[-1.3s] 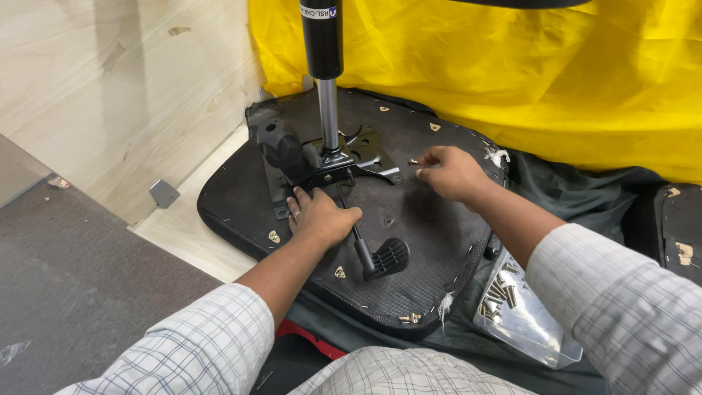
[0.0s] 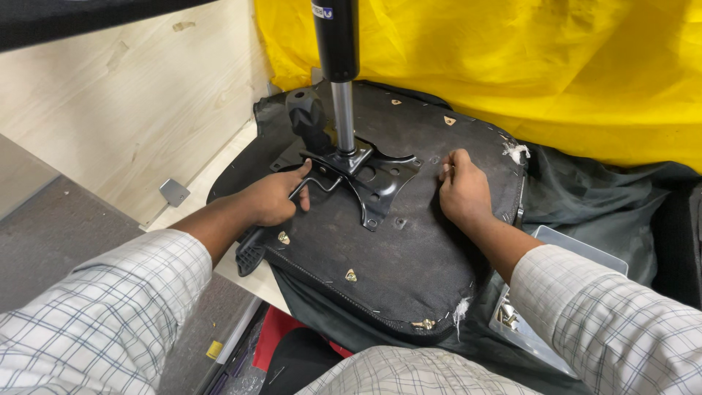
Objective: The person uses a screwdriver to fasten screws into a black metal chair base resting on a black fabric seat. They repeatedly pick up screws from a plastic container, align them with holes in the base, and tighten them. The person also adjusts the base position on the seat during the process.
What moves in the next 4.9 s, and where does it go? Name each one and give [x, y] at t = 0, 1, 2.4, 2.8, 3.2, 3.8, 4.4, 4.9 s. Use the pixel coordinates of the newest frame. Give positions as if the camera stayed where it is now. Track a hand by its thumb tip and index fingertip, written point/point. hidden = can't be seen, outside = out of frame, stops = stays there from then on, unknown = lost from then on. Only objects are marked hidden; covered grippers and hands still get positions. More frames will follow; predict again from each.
black metal chair base with gas cylinder and lever: [346, 159] [375, 158] stops
left hand: [282, 208]/[310, 160] [326, 204]/[343, 194] [320, 219]/[342, 190] [326, 220]/[350, 193] [324, 219]/[334, 170] [325, 222]/[345, 180] stops
right hand: [448, 163]/[448, 164] [437, 178]/[452, 160] [426, 185]/[451, 165] stops

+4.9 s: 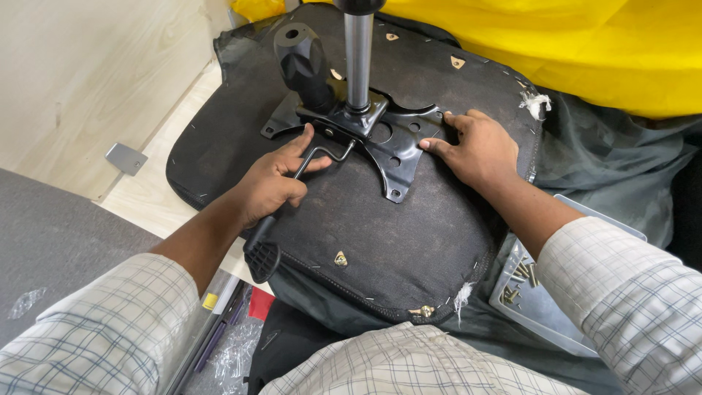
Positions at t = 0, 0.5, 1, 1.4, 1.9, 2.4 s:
left hand: [297, 197]/[316, 140] [289, 205]/[327, 169] [292, 200]/[324, 167] [298, 193]/[314, 134] [292, 197]/[326, 165] [292, 198]/[327, 166]

